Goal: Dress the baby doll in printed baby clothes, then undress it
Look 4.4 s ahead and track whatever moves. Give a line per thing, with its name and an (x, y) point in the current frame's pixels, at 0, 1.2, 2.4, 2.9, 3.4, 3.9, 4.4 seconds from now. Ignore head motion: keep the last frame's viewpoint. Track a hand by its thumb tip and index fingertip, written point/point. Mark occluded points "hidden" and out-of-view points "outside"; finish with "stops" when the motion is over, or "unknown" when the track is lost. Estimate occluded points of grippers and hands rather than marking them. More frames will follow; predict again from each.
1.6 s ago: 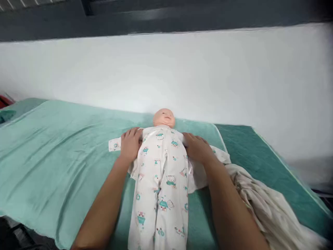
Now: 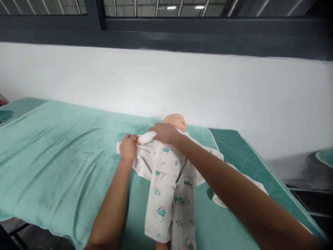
baby doll: (170, 151) (168, 148) (167, 147) (161, 141) (157, 143) (156, 142) (165, 150)
white baby shirt with teal print: (145, 158) (142, 159) (198, 165) (198, 165) (193, 160) (197, 161) (197, 161)
right hand: (155, 137)/(152, 135) (181, 136)/(176, 131) (197, 147)/(193, 137) (198, 143)/(194, 141) (205, 143)/(198, 138) (212, 144)/(207, 135) (187, 140)/(184, 133)

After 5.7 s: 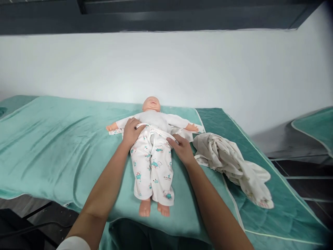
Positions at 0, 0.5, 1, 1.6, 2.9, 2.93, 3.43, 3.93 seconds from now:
white baby pants with teal print: (152, 163) (153, 170) (154, 161) (151, 161) (145, 223) (147, 232) hidden hidden
left hand: (144, 125)/(142, 128) (140, 142)/(138, 145) (143, 131)/(140, 133) (142, 151)/(140, 151) (133, 215)/(132, 199) (130, 214)/(131, 195) unknown
right hand: (168, 139)/(171, 145) (164, 150)/(166, 146) (164, 141)/(167, 144) (162, 141)/(166, 139) (172, 228)/(167, 206) (176, 236)/(168, 211) unknown

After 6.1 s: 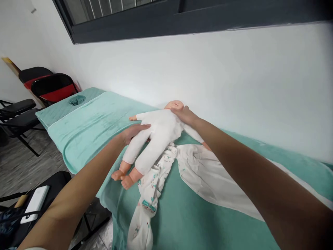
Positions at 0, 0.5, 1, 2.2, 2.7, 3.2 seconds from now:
baby doll: (160, 129) (155, 127) (152, 123) stops
white baby pants with teal print: (145, 212) (145, 212) (145, 212) (127, 211) (38, 209) (19, 226)
white baby shirt with teal print: (200, 170) (200, 170) (242, 200) outside (56, 196) (46, 205)
left hand: (152, 125)/(154, 128) (148, 130)/(146, 126) (204, 203)/(203, 197) (119, 238)/(132, 221) (38, 208)/(42, 197) (49, 216)/(45, 201)

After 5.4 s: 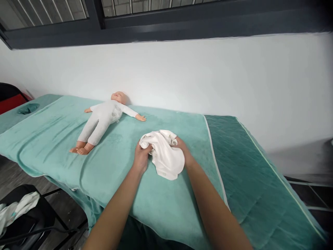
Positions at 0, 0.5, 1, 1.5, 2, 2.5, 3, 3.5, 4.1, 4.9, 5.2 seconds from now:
cream baby shirt with faint print: (165, 156) (158, 155) (147, 157) (135, 170) (122, 169) (137, 171) (150, 190) (152, 183) (140, 201) (166, 213) (166, 193)
cream baby pants with faint print: (165, 137) (207, 136) (168, 139) (165, 145) (159, 148) (232, 179) (248, 197) stops
right hand: (165, 142)/(164, 134) (210, 134)/(213, 132) (171, 139)/(176, 128) (166, 146)/(169, 132) (162, 155)/(158, 153) (234, 178)/(230, 171) (169, 158)/(169, 138) (177, 171)/(170, 172) (156, 163)/(141, 130) (191, 168)/(200, 170) (193, 165)/(189, 165)

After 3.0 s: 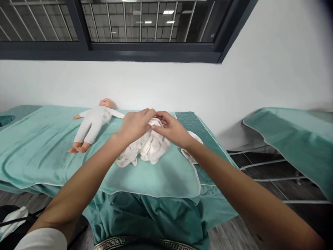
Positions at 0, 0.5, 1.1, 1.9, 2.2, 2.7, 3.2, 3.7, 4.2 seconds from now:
cream baby shirt with faint print: (146, 144) (148, 136) (144, 145) (156, 155) (155, 160) (164, 161) (159, 143) (151, 147) (151, 149)
left hand: (146, 122)/(150, 117) (130, 112)/(134, 111) (140, 133)/(147, 119) (126, 128)/(132, 126) (140, 146)/(139, 146) (153, 149)/(154, 148) (120, 125)/(127, 114) (123, 125)/(122, 128) (141, 138)/(142, 135)
right hand: (153, 128)/(152, 119) (158, 132)/(154, 135) (147, 132)/(137, 114) (165, 134)/(169, 133) (170, 143)/(168, 144) (185, 149)/(181, 146) (180, 123)/(174, 119) (174, 124)/(174, 125) (148, 137)/(150, 133)

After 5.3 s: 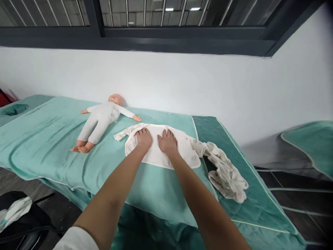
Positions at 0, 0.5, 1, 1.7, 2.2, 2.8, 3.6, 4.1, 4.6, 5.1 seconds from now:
baby doll: (105, 115) (105, 115) (105, 115) (105, 115) (105, 115) (105, 115) (105, 115) (105, 115) (112, 114) (158, 131)
cream baby shirt with faint print: (162, 147) (159, 144) (160, 146) (165, 146) (168, 147) (169, 148) (160, 145) (149, 148) stops
left hand: (148, 135)/(147, 129) (126, 144)/(126, 137) (123, 127)/(119, 121) (132, 149)/(129, 147) (145, 154)/(151, 146) (148, 151)/(149, 152) (109, 142)/(108, 142) (96, 128)/(94, 123) (105, 114)/(109, 118) (152, 133)/(152, 131)
right hand: (160, 135)/(165, 130) (157, 158)/(162, 149) (156, 163)/(157, 156) (139, 132)/(140, 128) (141, 133)/(144, 134) (144, 134)/(146, 135) (135, 121)/(136, 120) (120, 107)/(127, 103) unknown

